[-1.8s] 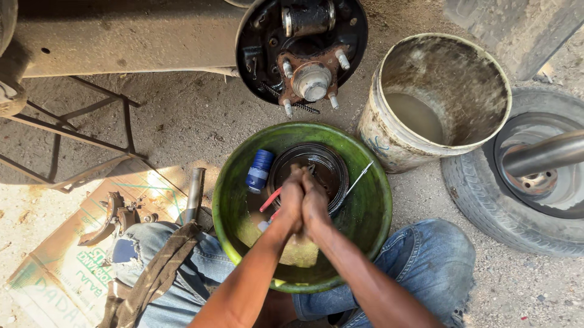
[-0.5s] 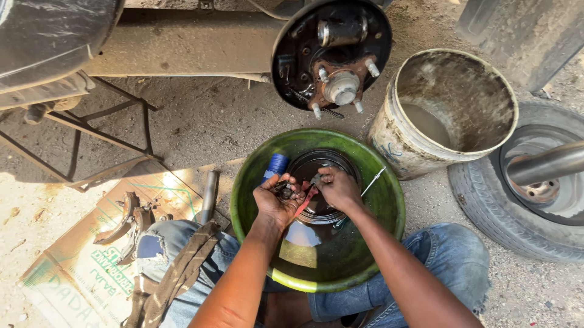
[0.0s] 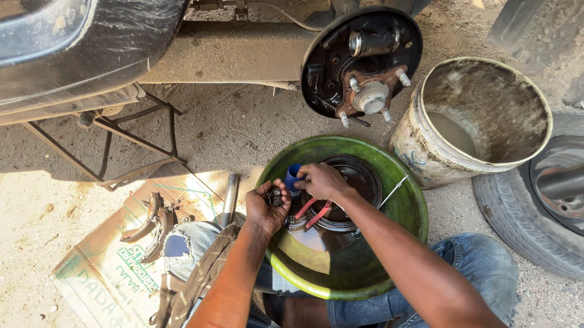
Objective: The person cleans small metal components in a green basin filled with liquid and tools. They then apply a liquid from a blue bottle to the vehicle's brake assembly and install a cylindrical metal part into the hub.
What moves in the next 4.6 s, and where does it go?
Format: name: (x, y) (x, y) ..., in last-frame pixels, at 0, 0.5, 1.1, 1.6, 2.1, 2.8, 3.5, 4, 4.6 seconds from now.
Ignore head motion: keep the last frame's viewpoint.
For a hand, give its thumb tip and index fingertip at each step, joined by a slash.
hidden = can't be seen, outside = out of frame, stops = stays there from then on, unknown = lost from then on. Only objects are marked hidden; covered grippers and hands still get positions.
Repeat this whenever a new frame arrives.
blue plastic bottle cup: (294, 179) (379, 218) (386, 201) (399, 219) (415, 221) (363, 202) (323, 247) stops
handful of small metal parts: (274, 196) (319, 192) (331, 181) (338, 183) (329, 184) (321, 180) hidden hidden hidden
left hand: (269, 182)/(278, 180) (313, 177)/(322, 180) (328, 163)/(337, 168) (339, 166)/(345, 168) (329, 172)/(333, 172) (317, 157)/(324, 171) (312, 159)/(309, 175) (323, 172)/(315, 177) (209, 156)/(215, 173)
right hand: (296, 186)/(301, 176) (351, 192)/(368, 196) (369, 195)/(382, 190) (357, 202)/(376, 199) (370, 199)/(398, 197) (345, 186)/(363, 182) (324, 208)/(327, 203) (330, 192)/(331, 188) (220, 185)/(221, 184)

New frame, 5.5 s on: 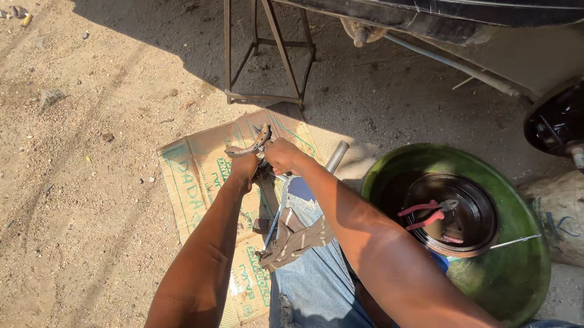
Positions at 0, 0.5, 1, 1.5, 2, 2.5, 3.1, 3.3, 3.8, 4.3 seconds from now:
left hand: (254, 159)/(257, 161) (251, 160)/(256, 168) (265, 146)/(267, 146) (437, 137)/(417, 136) outside outside outside outside outside outside
right hand: (270, 158)/(273, 162) (268, 165)/(273, 167) (275, 137)/(276, 131) (407, 166)/(404, 154) (509, 216)/(503, 200) outside outside outside outside outside

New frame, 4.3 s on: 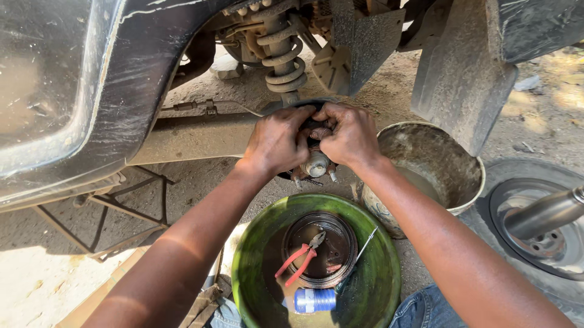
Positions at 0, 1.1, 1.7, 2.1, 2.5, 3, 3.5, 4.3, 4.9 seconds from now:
red-handled pliers: (303, 256) (303, 256) (303, 256) (303, 256) (303, 256) (303, 256) (314, 258) (324, 270) (301, 273)
left hand: (304, 132)/(312, 107) (299, 131)/(302, 107) (298, 134)/(299, 101) (295, 136)/(304, 109) (281, 158)/(280, 148) (275, 231)/(282, 229) (289, 265)/(293, 267) (286, 267)/(282, 262) (292, 235)/(293, 240)
right hand: (317, 130)/(318, 120) (309, 120)/(315, 117) (303, 120)/(305, 116) (308, 126)/(317, 116) (345, 154)/(343, 163) (315, 231)/(309, 236) (315, 253)/(322, 246) (295, 235)/(297, 243) (296, 253)/(293, 245)

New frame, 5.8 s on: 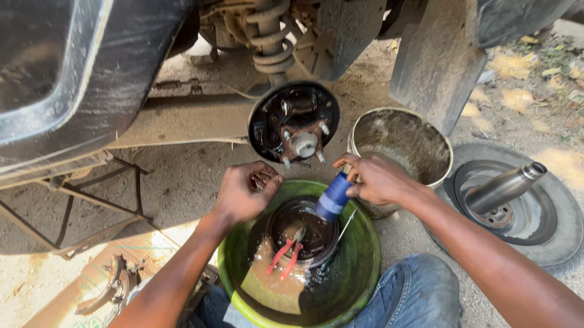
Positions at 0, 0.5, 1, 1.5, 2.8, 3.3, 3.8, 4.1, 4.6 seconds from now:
blue plastic bottle cup: (335, 196) (377, 146) hidden hidden (369, 117) (351, 103) (378, 96) (358, 107) (391, 104)
left hand: (275, 183)/(272, 177) (319, 141)/(317, 96) (319, 134)/(320, 94) (319, 131)/(320, 91) (310, 119)/(322, 100) (302, 114)/(322, 99) (307, 105)/(332, 99) (301, 112)/(308, 107) (316, 109)/(329, 100)
right hand: (344, 193)/(340, 179) (395, 142)/(391, 138) (381, 190)/(380, 190) (371, 181)/(368, 179) (358, 106)/(358, 103) (334, 96)/(345, 92) (339, 103)/(349, 96) (329, 105)/(338, 96) (351, 110)/(358, 103)

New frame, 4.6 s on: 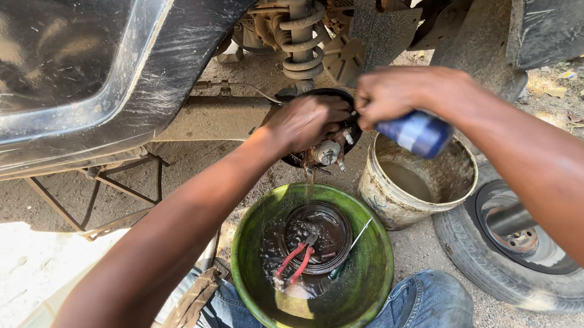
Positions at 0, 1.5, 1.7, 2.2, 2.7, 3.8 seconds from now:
blue plastic bottle cup: (413, 132) (294, 225) (284, 239) (272, 245) stops
left hand: (335, 123)/(349, 114) (278, 228)/(279, 221) (275, 238)/(274, 237) (297, 277)/(286, 260) (298, 162)/(298, 148) (318, 130)/(314, 101)
right hand: (370, 128)/(378, 120) (309, 224)/(306, 216) (329, 232)/(321, 227) (326, 249)/(326, 246) (356, 178)/(353, 171) (330, 112)/(328, 112)

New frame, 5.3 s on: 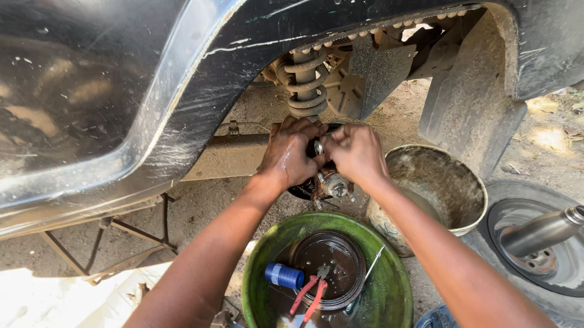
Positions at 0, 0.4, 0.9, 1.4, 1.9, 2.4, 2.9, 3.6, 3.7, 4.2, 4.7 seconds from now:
left hand: (325, 159)/(322, 130) (324, 158)/(324, 127) (327, 160)/(326, 128) (329, 162)/(326, 139) (330, 165)/(325, 140) (332, 164)/(330, 142) (363, 155)/(362, 134) (353, 160)/(360, 142) (351, 156)/(366, 139) (330, 168)/(336, 139) (331, 168)/(332, 141)
right hand: (327, 136)/(331, 142) (329, 140)/(333, 142) (350, 158)/(351, 157) (358, 142)/(353, 137) (367, 146)/(360, 146) (363, 146)/(358, 148) (368, 146)/(368, 134) (364, 152)/(359, 154) (361, 154)/(355, 158) (355, 144)/(351, 152) (348, 137)/(344, 157)

